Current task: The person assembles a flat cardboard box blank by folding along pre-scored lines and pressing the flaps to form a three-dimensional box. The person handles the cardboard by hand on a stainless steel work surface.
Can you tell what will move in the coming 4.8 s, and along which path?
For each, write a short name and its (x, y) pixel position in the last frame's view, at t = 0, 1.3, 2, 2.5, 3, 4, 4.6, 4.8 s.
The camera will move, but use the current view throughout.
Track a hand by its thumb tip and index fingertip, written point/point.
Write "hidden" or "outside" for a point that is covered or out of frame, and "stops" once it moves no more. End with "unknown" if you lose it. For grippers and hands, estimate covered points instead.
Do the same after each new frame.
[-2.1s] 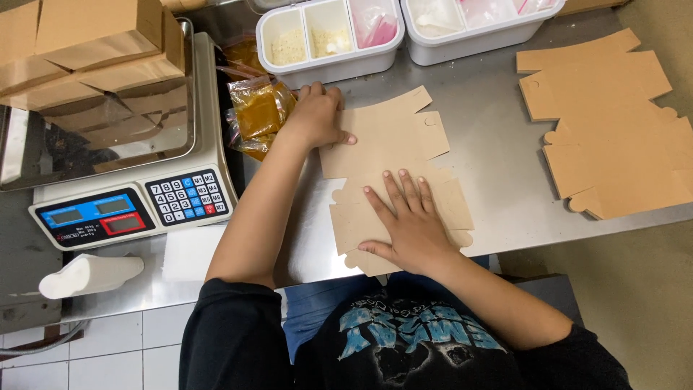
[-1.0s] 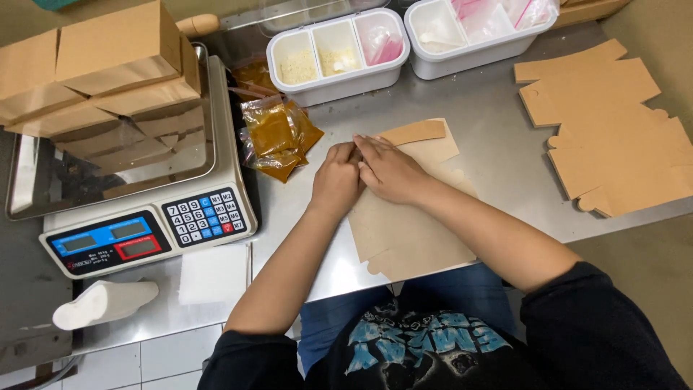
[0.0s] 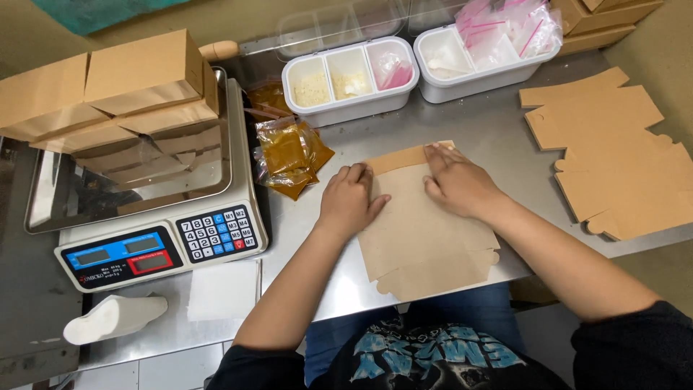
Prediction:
flat cardboard box blank: (424, 220) (424, 218) (425, 218) (420, 213) (420, 199) stops
left hand: (385, 199)/(369, 174) (388, 208)/(366, 172) (388, 208)/(366, 172) (368, 175)/(352, 138) (362, 156)/(354, 129) (450, 272)/(452, 249) (472, 282)/(471, 249) (469, 276)/(454, 231)
right hand: (425, 181)/(427, 153) (427, 173)/(420, 149) (403, 180)/(389, 154) (442, 160)/(443, 114) (444, 132)/(447, 104) (550, 246)/(520, 219) (525, 243)/(506, 214) (476, 265)/(468, 229)

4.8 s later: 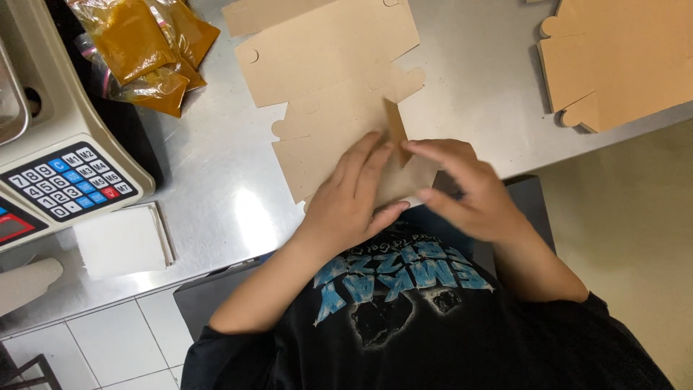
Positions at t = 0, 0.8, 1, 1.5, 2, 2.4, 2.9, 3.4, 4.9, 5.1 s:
flat cardboard box blank: (342, 108) (344, 102) (344, 103) (345, 102) (347, 104) (347, 101) (346, 98) (346, 101) (348, 91) (345, 91)
left hand: (410, 203)/(393, 147) (408, 211)/(389, 142) (408, 212)/(389, 145) (404, 204)/(389, 150) (404, 205)/(389, 155) (404, 205)/(390, 155) (403, 203)/(388, 155) (402, 205)/(386, 160) (402, 196)/(402, 154) (402, 195)/(402, 159)
right hand: (418, 193)/(411, 142) (396, 186)/(406, 146) (389, 153)/(399, 112) (406, 191)/(412, 152) (392, 163)/(402, 125) (391, 163)/(402, 124) (405, 182)/(410, 142) (388, 148)/(394, 108) (405, 206)/(405, 163) (417, 201)/(416, 176)

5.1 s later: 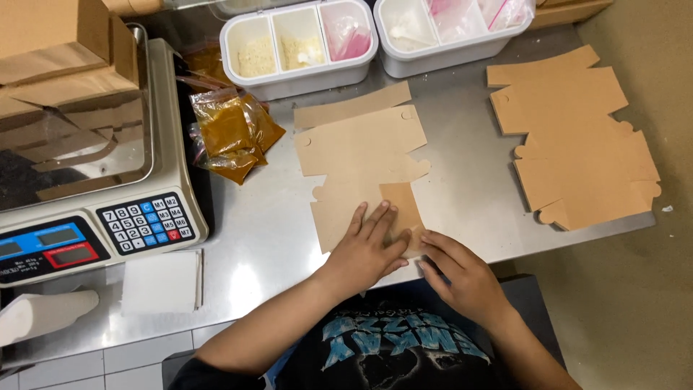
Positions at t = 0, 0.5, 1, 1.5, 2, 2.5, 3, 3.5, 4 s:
left hand: (408, 262)/(408, 233) (405, 262)/(412, 239) (406, 262)/(408, 244) (402, 264)/(410, 243) (403, 265)/(409, 248) stops
right hand: (420, 267)/(420, 245) (434, 261)/(433, 251) (401, 228)/(409, 193) (422, 283)/(423, 240) (404, 238)/(407, 193) (407, 266)/(415, 214) (411, 253)/(411, 209) (405, 259)/(410, 209) (410, 253)/(412, 207)

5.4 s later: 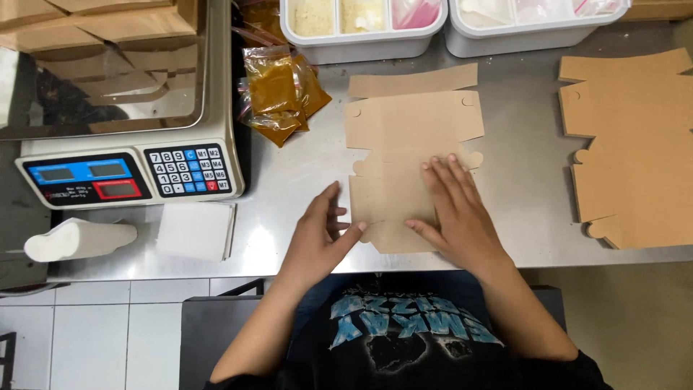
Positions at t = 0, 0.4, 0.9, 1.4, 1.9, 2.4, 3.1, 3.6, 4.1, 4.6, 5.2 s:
left hand: (364, 224)/(334, 185) (379, 226)/(376, 188) (400, 254)/(395, 215) (414, 254)/(394, 190) (418, 283)/(397, 217) (418, 250)/(395, 197) (418, 230)/(393, 182) (419, 274)/(398, 218) (422, 264)/(398, 206) (418, 237)/(393, 186) (409, 253)/(387, 219)
right hand: (405, 224)/(424, 168) (390, 242)/(400, 178) (399, 226)/(406, 190) (401, 222)/(406, 190) stops

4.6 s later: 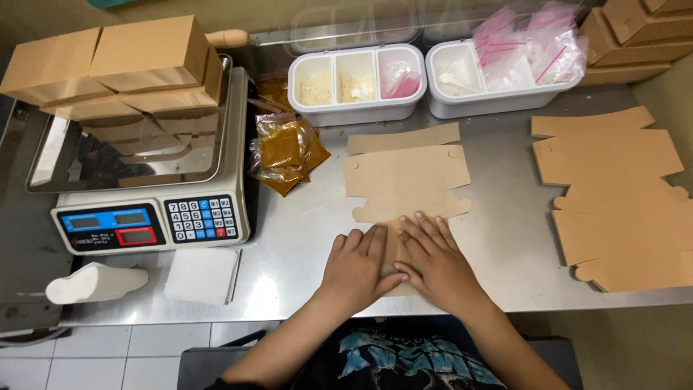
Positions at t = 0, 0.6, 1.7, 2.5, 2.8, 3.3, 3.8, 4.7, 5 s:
left hand: (407, 280)/(384, 232) (399, 296)/(378, 263) (391, 306)/(391, 286) (396, 296)/(384, 279) (393, 308)/(385, 304) (385, 254)/(377, 238) (383, 279)/(378, 257) (393, 265)/(381, 236) (400, 323)/(390, 283)

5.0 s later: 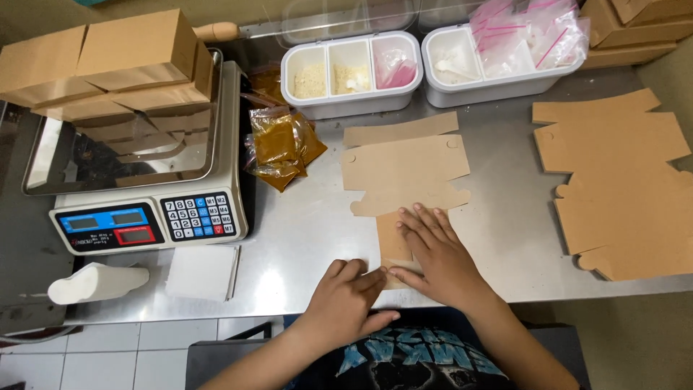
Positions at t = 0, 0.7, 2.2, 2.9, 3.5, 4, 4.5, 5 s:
left hand: (398, 315)/(387, 275) (399, 253)/(379, 215) (458, 265)/(442, 203) (450, 266)/(436, 203) (444, 257)/(432, 198) (436, 259)/(431, 196) (443, 256)/(427, 195) (433, 262)/(427, 199)
right hand: (391, 271)/(398, 226) (394, 269)/(402, 226) (442, 229)/(482, 198) (440, 242)/(438, 216) (439, 296)/(445, 259) (409, 252)/(438, 197) (420, 328)/(445, 259) (408, 262)/(439, 205)

